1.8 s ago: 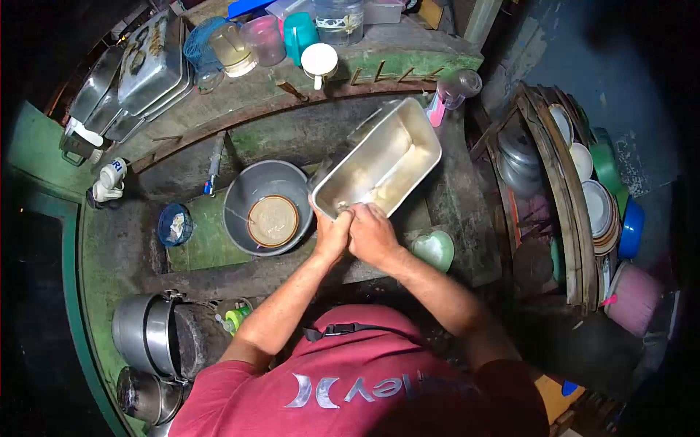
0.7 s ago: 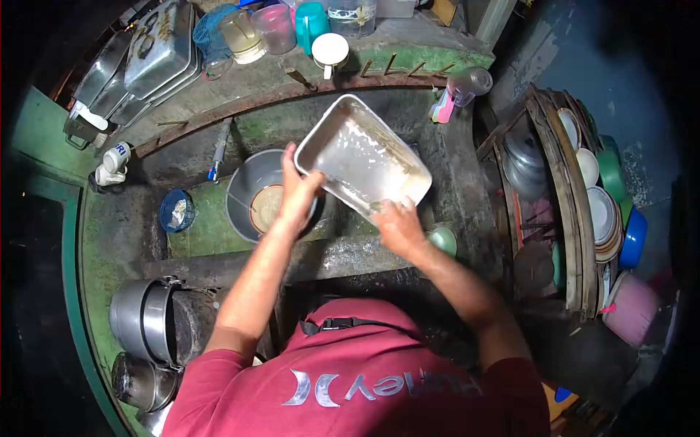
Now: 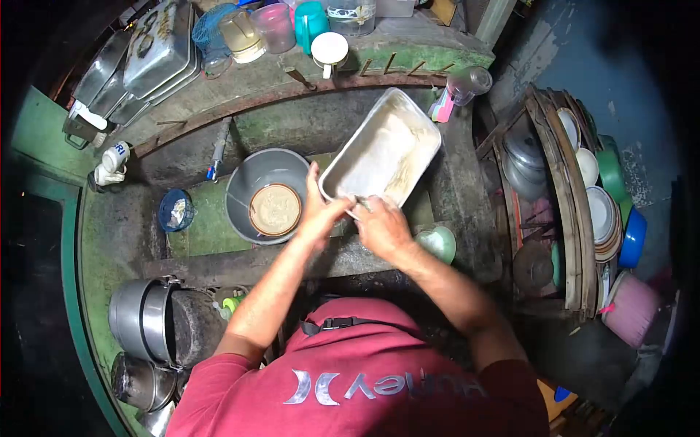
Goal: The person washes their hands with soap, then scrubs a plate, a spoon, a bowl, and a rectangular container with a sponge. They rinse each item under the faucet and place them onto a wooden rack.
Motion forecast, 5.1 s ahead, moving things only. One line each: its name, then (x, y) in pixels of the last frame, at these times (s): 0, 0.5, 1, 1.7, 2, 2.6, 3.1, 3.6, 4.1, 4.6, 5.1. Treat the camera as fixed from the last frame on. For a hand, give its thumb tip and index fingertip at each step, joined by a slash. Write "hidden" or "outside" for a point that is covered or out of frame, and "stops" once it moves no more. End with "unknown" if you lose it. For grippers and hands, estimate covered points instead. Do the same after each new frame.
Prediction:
rectangular metal pan: (382, 153) (389, 199) (386, 193) (380, 202) (354, 191) (381, 202) (373, 199) (387, 194) (365, 202) (366, 200) (372, 202)
green scouring sponge: (362, 203) (356, 197) (350, 191) (380, 174) (368, 195) (403, 172) (405, 173) (414, 176) (423, 179) (432, 181) (406, 172)
left hand: (350, 199)/(318, 166) (347, 210)/(339, 186) (344, 207)/(332, 181) (341, 221)/(311, 185) (310, 205)/(285, 174) (338, 182)/(332, 203) (317, 167)/(327, 193) (307, 172)/(317, 200) (288, 181)/(299, 202) (285, 184)/(294, 195) (295, 184)/(302, 200)
right hand: (360, 221)/(356, 209) (382, 189)/(386, 175) (359, 214)/(361, 199) (380, 178)/(384, 167) (370, 220)/(376, 210) (397, 186)/(403, 177) (403, 178)/(398, 160) (350, 215)/(350, 204) (412, 170)/(414, 161) (449, 174)/(431, 159) (348, 208)/(348, 193)

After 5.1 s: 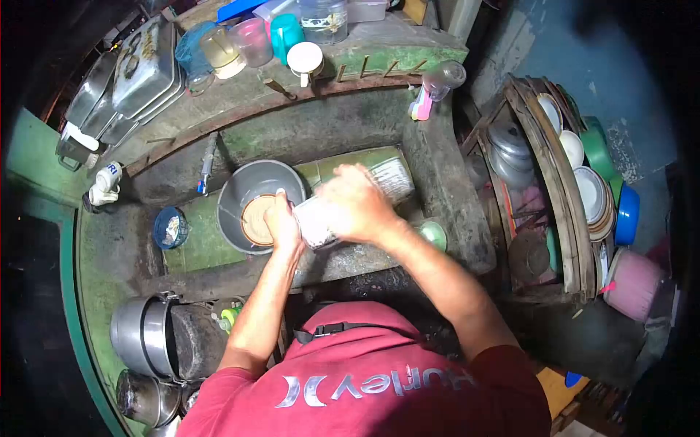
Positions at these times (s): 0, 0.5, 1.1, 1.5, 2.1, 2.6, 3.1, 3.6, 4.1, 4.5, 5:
rectangular metal pan: (355, 201) (351, 200) (336, 202) (368, 183) (355, 182) (332, 202) (345, 194) (344, 203) (325, 205) (311, 200) (348, 191)
green scouring sponge: (384, 168) (351, 161) (367, 154) (308, 194) (304, 202) (365, 164) (322, 185) (337, 171) (350, 159) (359, 151) (376, 178)
left hand: (280, 190)/(288, 205) (304, 191)/(306, 212) (280, 181)/(299, 189) (291, 178)/(301, 198) (278, 180)/(289, 202) (265, 185)/(277, 203) (307, 176)/(314, 201) (329, 192)/(335, 183) (284, 206)/(303, 193) (249, 214)/(273, 199) (343, 257)/(345, 227)
right hand: (332, 208)/(330, 194) (352, 169)/(359, 156) (356, 170)/(354, 167) (321, 199)/(323, 186) (313, 217)/(311, 188) (370, 164)/(367, 151) (318, 184)/(323, 181) (338, 164)/(337, 158) (331, 196)/(325, 179) (365, 157)/(363, 153) (379, 180)/(375, 173)

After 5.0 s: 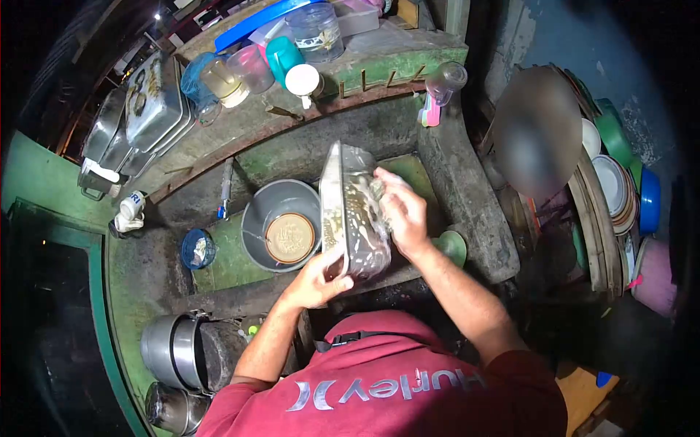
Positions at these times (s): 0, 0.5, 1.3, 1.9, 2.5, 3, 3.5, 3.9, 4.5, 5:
rectangular metal pan: (353, 212) (348, 220) (348, 220) (328, 213) (344, 225) (368, 200) (363, 228) (372, 195) (343, 189) (343, 189)
green scouring sponge: (380, 197) (320, 275) (345, 184) hidden hidden (411, 251) hidden hidden hidden hidden
cream plate with brown rim: (290, 237) (290, 237) (290, 237) (290, 237) (290, 237) (290, 237) (290, 237) (290, 237) (302, 241) (268, 233)
left hand: (352, 277)/(353, 247) (332, 233)/(335, 237) (351, 267)/(342, 224) (335, 262)/(331, 217) (350, 275)/(354, 239) (365, 250)/(368, 238) (333, 260)/(341, 250) (267, 239)/(267, 235) (278, 248)/(271, 244) (240, 237)/(240, 233)
right hand: (383, 198)/(378, 191) (330, 272)/(326, 267) (350, 183)/(348, 174) (370, 196)/(365, 188) (343, 160)/(341, 158) (412, 237)/(405, 241) (407, 226)/(411, 220) (386, 209)/(392, 212) (335, 213)/(337, 200) (252, 235)/(252, 221)

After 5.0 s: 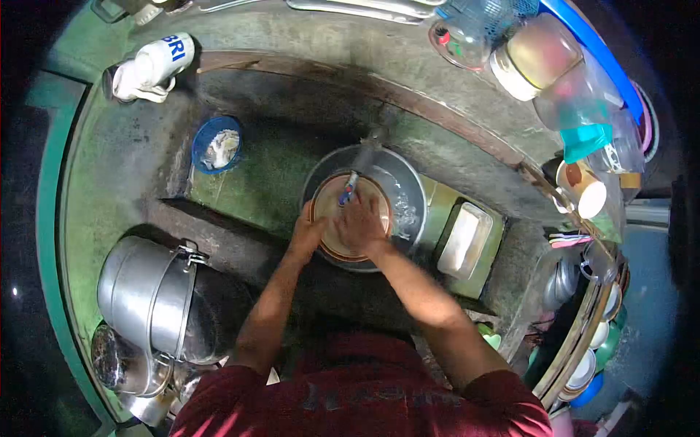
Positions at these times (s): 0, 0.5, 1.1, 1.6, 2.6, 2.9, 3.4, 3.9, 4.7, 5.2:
cream plate with brown rim: (350, 216) (349, 214) (354, 202) (338, 211) (359, 211) (360, 220) (334, 207) (377, 221) (338, 208) (371, 220)
left hand: (324, 215)/(322, 200) (310, 202)/(319, 199) (328, 195)/(339, 184) (303, 203)/(315, 197) (316, 202)/(325, 193) (320, 221)/(326, 210) (295, 205)/(303, 197) (350, 179)/(375, 195) (293, 204)/(313, 195) (354, 200)/(355, 193)
right hand: (341, 220)/(347, 197) (367, 182)/(372, 177) (335, 232)/(334, 201) (327, 188)/(334, 172) (393, 217)/(387, 211) (320, 227)/(319, 205) (334, 179)/(341, 166) (396, 255)/(391, 246) (351, 193)/(356, 167) (399, 267)/(402, 228)

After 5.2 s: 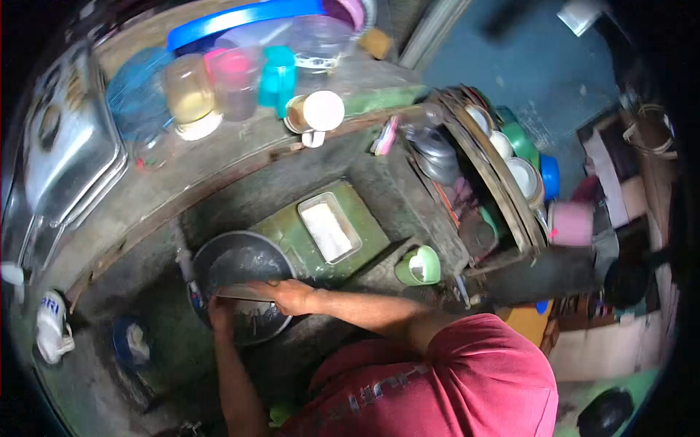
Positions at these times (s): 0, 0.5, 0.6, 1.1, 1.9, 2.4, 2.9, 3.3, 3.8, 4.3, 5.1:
cream plate with brown rim: (243, 293) (469, 192) (506, 185) (531, 176) (524, 179) stops
metal serving spoon: hidden hidden hidden (268, 318) (248, 309) (235, 303) (231, 324) (235, 317) (236, 317) (231, 307) (253, 307)
left hand: (222, 293)/(221, 288) (221, 291)/(224, 291) (227, 303)/(227, 301) (269, 331)/(274, 328) (261, 299)/(249, 294) (236, 307)/(240, 303) (207, 309)/(214, 302) (212, 303)/(212, 299) (215, 308)/(212, 301) (207, 295)/(214, 290) (258, 318)/(262, 317)
right hand: (283, 301)/(254, 279) (489, 217)/(487, 197) (518, 205)/(519, 186) (511, 162)/(519, 151) (487, 215)/(493, 199) (265, 286)/(260, 277) (211, 305)/(207, 297) (217, 295)/(214, 294) (203, 303)/(199, 292) (235, 311)/(243, 319) (254, 306)/(250, 306)

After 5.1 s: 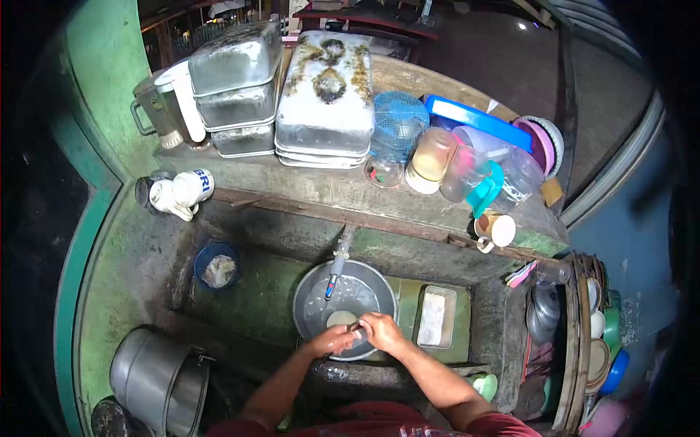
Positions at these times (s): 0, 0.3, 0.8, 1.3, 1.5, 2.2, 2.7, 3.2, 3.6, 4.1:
metal serving spoon: (354, 327) (375, 340) (522, 145) (474, 156) stops
small white bowl: (341, 322) (341, 322) (341, 322) (341, 322) (341, 322) (358, 323) (385, 314) (320, 301) (344, 311) (330, 308)
left hand: (355, 335)/(357, 337) (368, 349)/(366, 358) (356, 344)/(362, 351) (337, 340)/(341, 348) (327, 327)/(328, 330) (346, 323)/(348, 308) (373, 323)/(370, 301) (318, 314)/(309, 299) (326, 311)/(325, 302) (317, 296)/(323, 292)
right hand: (363, 325)/(359, 322) (389, 326)/(383, 325) (547, 143)/(547, 128) (504, 162)/(513, 141) (500, 231)/(506, 218) (433, 368)/(432, 364) (391, 312)/(387, 312) (342, 315)/(337, 303) (346, 331)/(344, 324) (340, 329)/(334, 324)

